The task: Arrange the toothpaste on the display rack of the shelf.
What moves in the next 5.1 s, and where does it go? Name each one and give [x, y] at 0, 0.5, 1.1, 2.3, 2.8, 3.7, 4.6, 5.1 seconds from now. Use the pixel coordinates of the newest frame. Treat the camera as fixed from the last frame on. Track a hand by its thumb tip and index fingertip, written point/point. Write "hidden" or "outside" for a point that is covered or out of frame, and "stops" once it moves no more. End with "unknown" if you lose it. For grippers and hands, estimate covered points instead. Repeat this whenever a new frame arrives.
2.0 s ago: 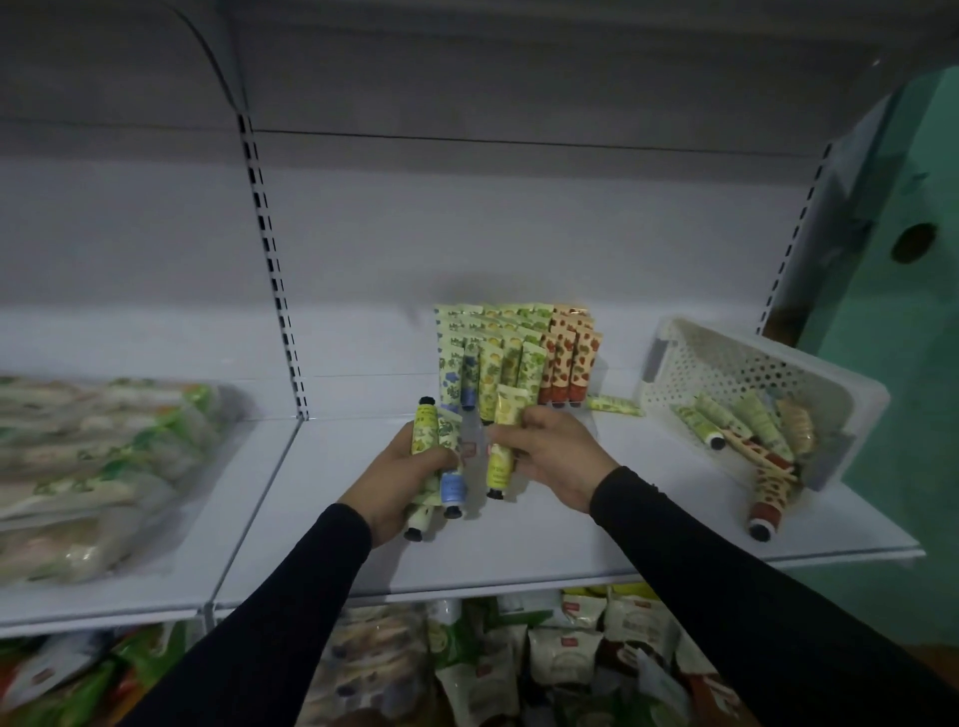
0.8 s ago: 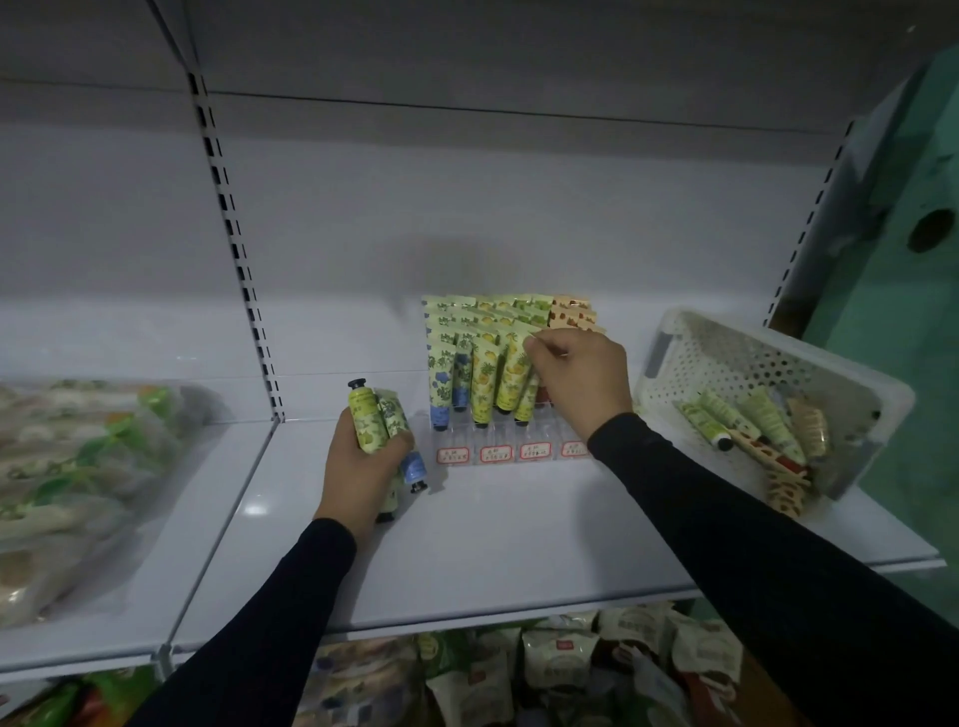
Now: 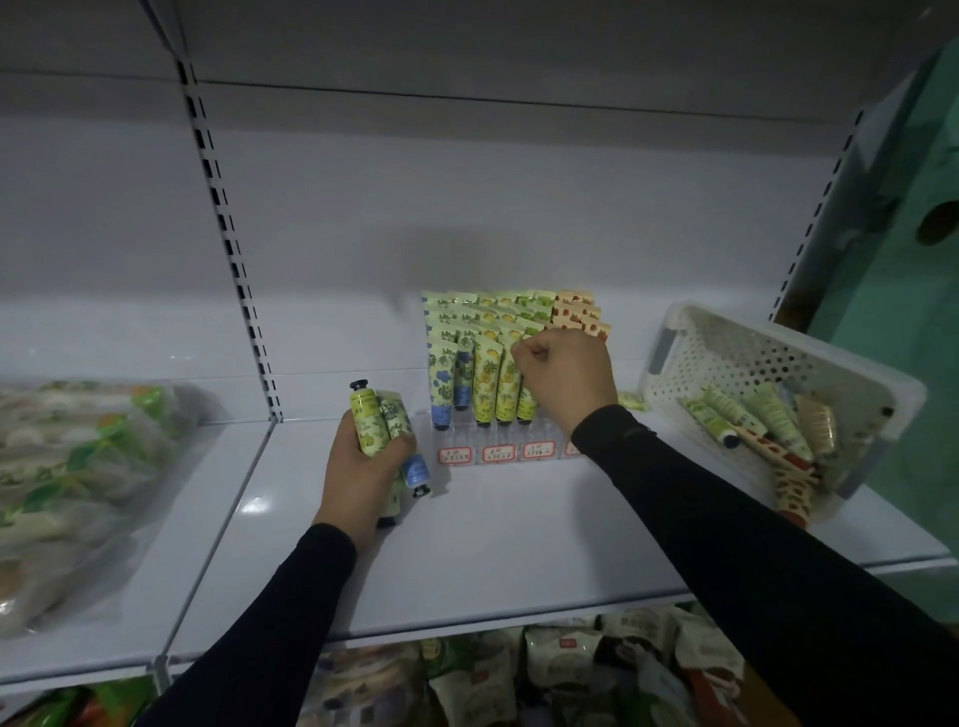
green tube with blue end: [405, 445] [408, 445] [410, 444] [487, 444] [479, 388] [444, 386] [448, 387] [451, 404]
green tube with blue end: [390, 501] [391, 500] [391, 500] [405, 515] [367, 500] [367, 493] [368, 494] [378, 475]
lime green tube with black cap: [372, 429] [371, 427] [370, 428] [424, 441] [370, 434] [359, 435] stops
left hand: [406, 434]/[397, 421] [407, 437]/[398, 423] [414, 437]/[401, 425] [468, 459]/[461, 425] [407, 436]/[393, 424] [397, 434]/[388, 424] [398, 437]/[388, 425] [394, 442]/[393, 434]
right hand: [520, 339]/[529, 369] [521, 342]/[531, 370] [519, 341]/[526, 368] [490, 381]/[488, 389] [495, 336]/[498, 358] [470, 345]/[482, 379] [476, 342]/[487, 372] [478, 367]/[492, 404]

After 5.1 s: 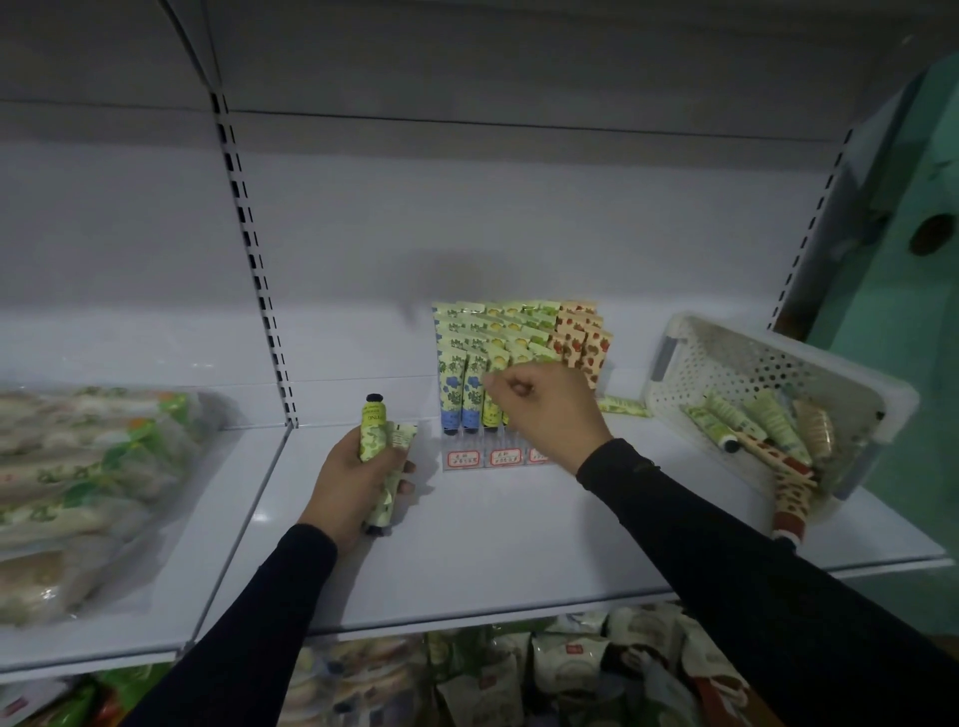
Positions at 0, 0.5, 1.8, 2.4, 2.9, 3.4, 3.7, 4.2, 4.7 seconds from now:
green tube with blue end: [391, 477] [449, 473] [477, 425] [459, 402] [452, 408] [450, 409] [450, 409] [450, 407] [464, 394]
lime green tube with black cap: [373, 439] [430, 441] [417, 450] [380, 455] [383, 457] [385, 458] [383, 457] [383, 457] [432, 451]
left hand: [406, 445]/[405, 438] [470, 463]/[469, 446] [453, 451]/[449, 445] [396, 440]/[397, 447] [399, 441]/[399, 449] [401, 442]/[404, 448] [399, 441]/[403, 446] [399, 442]/[403, 447] [446, 470]/[440, 446]
right hand: [486, 372]/[500, 409] [475, 429]/[473, 437] [504, 382]/[499, 388] [473, 363]/[478, 385] [464, 368]/[475, 395] [454, 366]/[466, 390] [455, 369]/[475, 398] [461, 355]/[477, 395] [467, 407]/[466, 429]

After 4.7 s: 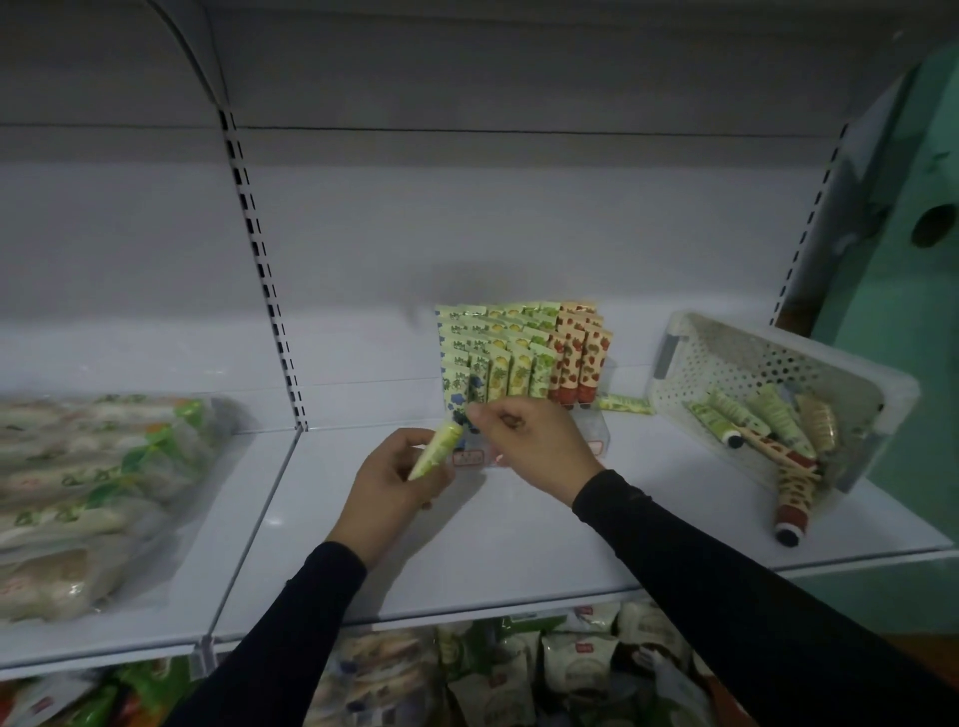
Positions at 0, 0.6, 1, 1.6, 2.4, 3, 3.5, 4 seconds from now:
lime green tube with black cap: [436, 450] [509, 431] [530, 450] [585, 402] [571, 378] [568, 382] [566, 384] [571, 375]
left hand: [451, 468]/[444, 445] [481, 440]/[483, 436] [513, 428]/[501, 455] [477, 474]/[438, 474] [482, 479]/[446, 468] [482, 479]/[447, 462] [487, 478]/[444, 461] [432, 433]/[424, 433]
right hand: [469, 406]/[468, 427] [542, 410]/[532, 435] [523, 439]/[516, 421] [584, 373]/[594, 393] [574, 353]/[574, 350] [571, 350]/[576, 371] [565, 350]/[573, 377] [583, 325]/[578, 341]

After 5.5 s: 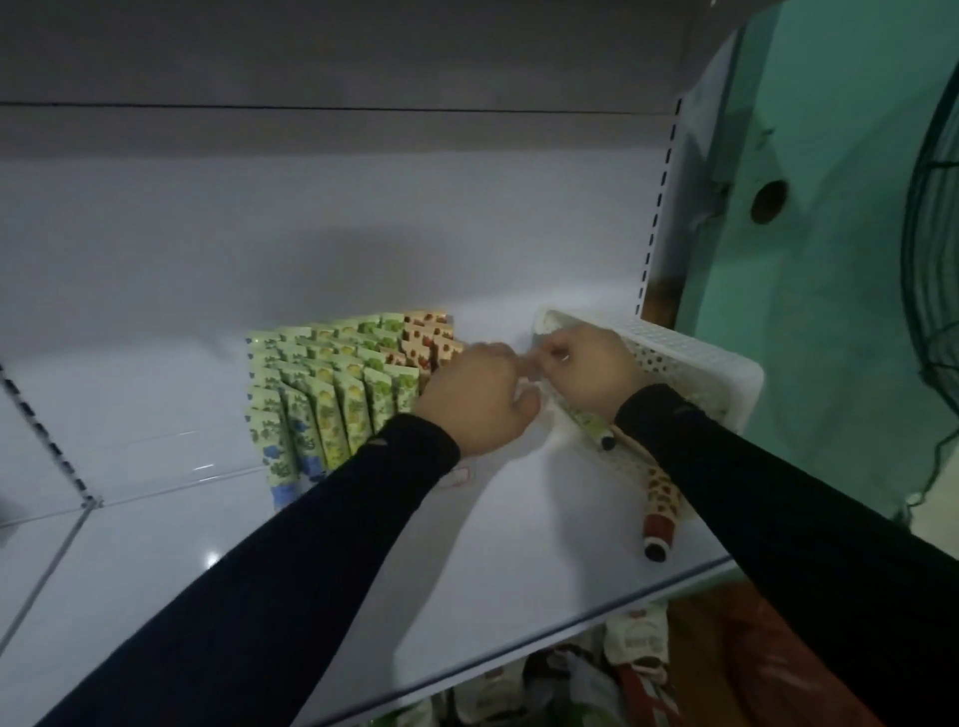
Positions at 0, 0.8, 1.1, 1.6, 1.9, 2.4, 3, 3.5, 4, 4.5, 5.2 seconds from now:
red and cream patterned tube: hidden [423, 399] [423, 394] [420, 394] [393, 340] [452, 339] [449, 393] [448, 395] [446, 397] [447, 396] [444, 413]
left hand: [532, 388]/[521, 379] [391, 372]/[355, 317] [392, 370]/[354, 319] [390, 371]/[353, 318] [392, 371]/[356, 318] [392, 370]/[355, 317] [389, 384]/[356, 321] [392, 381]/[357, 319] [392, 382]/[356, 320] stops
right hand: [532, 346]/[536, 364] [388, 348]/[421, 371] [383, 350]/[408, 366] [405, 342]/[427, 361] [410, 294]/[429, 320] [470, 276]/[471, 293] [466, 359]/[470, 367] [455, 356]/[467, 379] [448, 359]/[459, 379] [446, 359]/[459, 382] [405, 354]/[416, 365]

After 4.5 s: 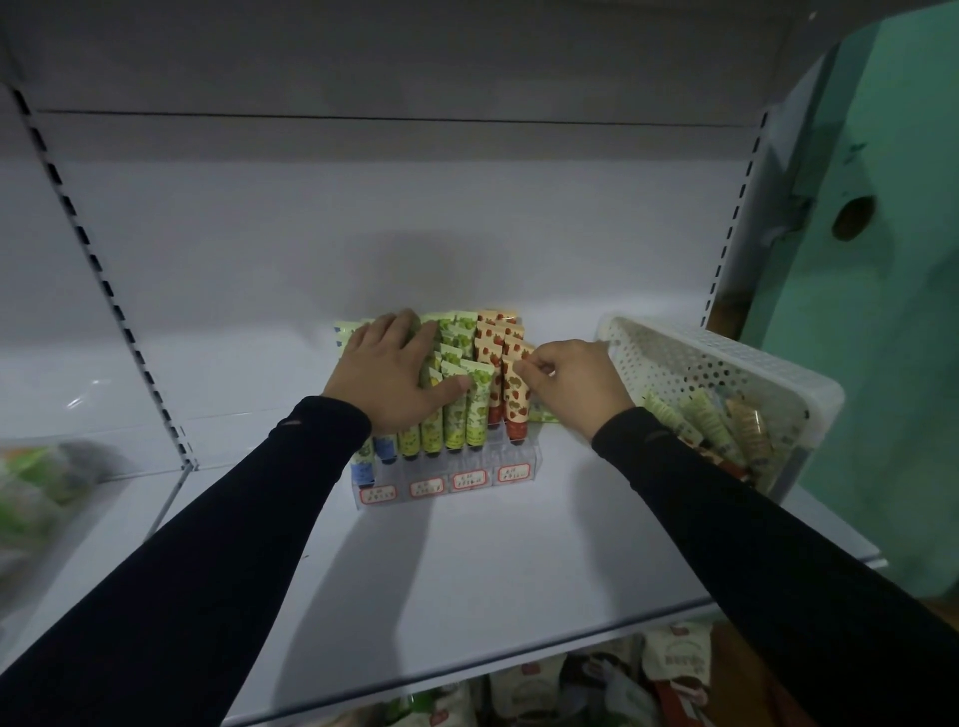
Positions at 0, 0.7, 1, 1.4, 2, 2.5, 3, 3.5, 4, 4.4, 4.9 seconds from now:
lime green tube with black cap: [478, 406] [478, 406] [478, 406] [482, 340] [473, 388] stops
yellow-green patterned tube: [542, 414] [542, 414] [542, 414] [542, 414] [542, 414] [542, 414] [542, 414] [542, 414] [576, 414] [595, 414] [613, 415]
left hand: [469, 376]/[434, 315] [464, 381]/[432, 317] [466, 380]/[433, 318] [467, 382]/[432, 317] [465, 383]/[433, 320] [465, 383]/[433, 318] [467, 380]/[433, 316] [490, 349]/[470, 289] [620, 446]/[594, 412] [576, 427]/[566, 405] [581, 423]/[577, 427]
right hand: [518, 357]/[528, 380] [483, 350]/[490, 361] [483, 359]/[490, 381] [500, 291]/[504, 312] [476, 339]/[483, 362] [482, 337]/[483, 357] [476, 340]/[491, 365] [576, 319]/[577, 339] [643, 455]/[646, 433] [641, 456]/[645, 426] [646, 450]/[661, 433]

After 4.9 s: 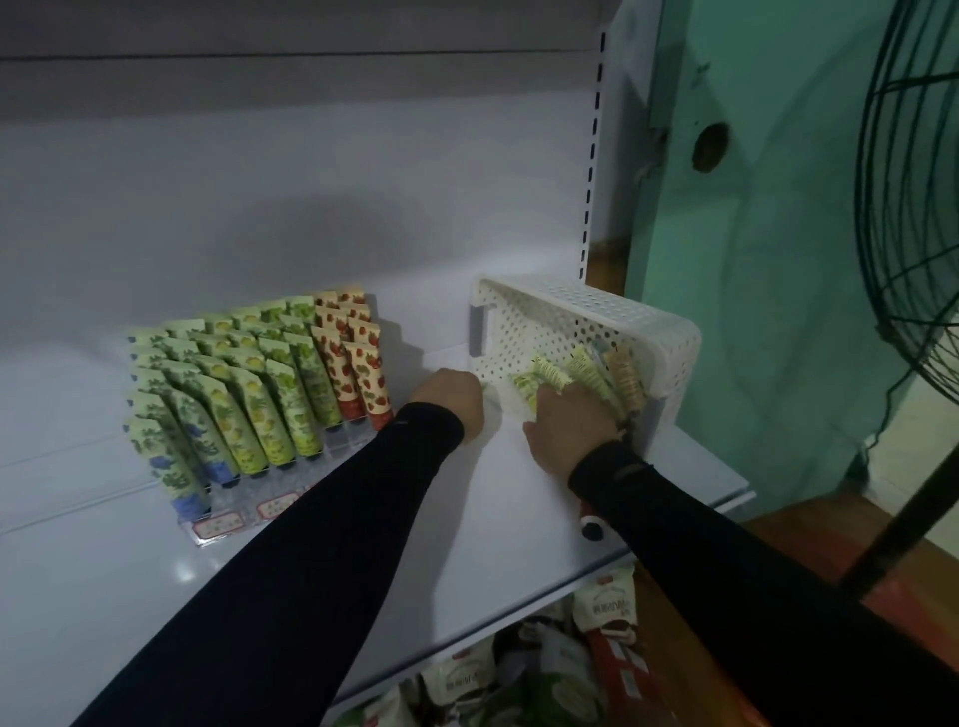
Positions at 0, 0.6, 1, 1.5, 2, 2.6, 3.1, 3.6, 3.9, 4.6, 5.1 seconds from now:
lime green tube with black cap: [529, 390] [515, 389] [510, 371] [467, 370] [328, 465] [312, 405] [311, 401] [309, 408] [311, 408] [278, 394] [278, 394]
yellow-green patterned tube: [485, 388] [463, 394] [451, 396] [388, 383] [262, 426] [184, 459] [204, 498] [210, 506] [217, 505] [262, 514] [269, 468]
left hand: [459, 401]/[459, 406] [447, 399]/[445, 409] [438, 401]/[434, 415] [416, 392]/[400, 400] [311, 423]/[298, 437] [204, 480]/[208, 500] [226, 496]/[222, 521] [239, 511]/[226, 537] [242, 508]/[230, 532] [280, 509]/[293, 508] [243, 526]/[239, 555]
right hand: [530, 419]/[546, 397] [529, 402]/[533, 384] [522, 369]/[526, 364] [483, 403]/[493, 385] [343, 428]/[365, 425] [327, 355]/[324, 357] [322, 353]/[323, 365] [314, 357]/[337, 392] [319, 359]/[342, 391] [262, 436]/[283, 446] [276, 413]/[284, 420]

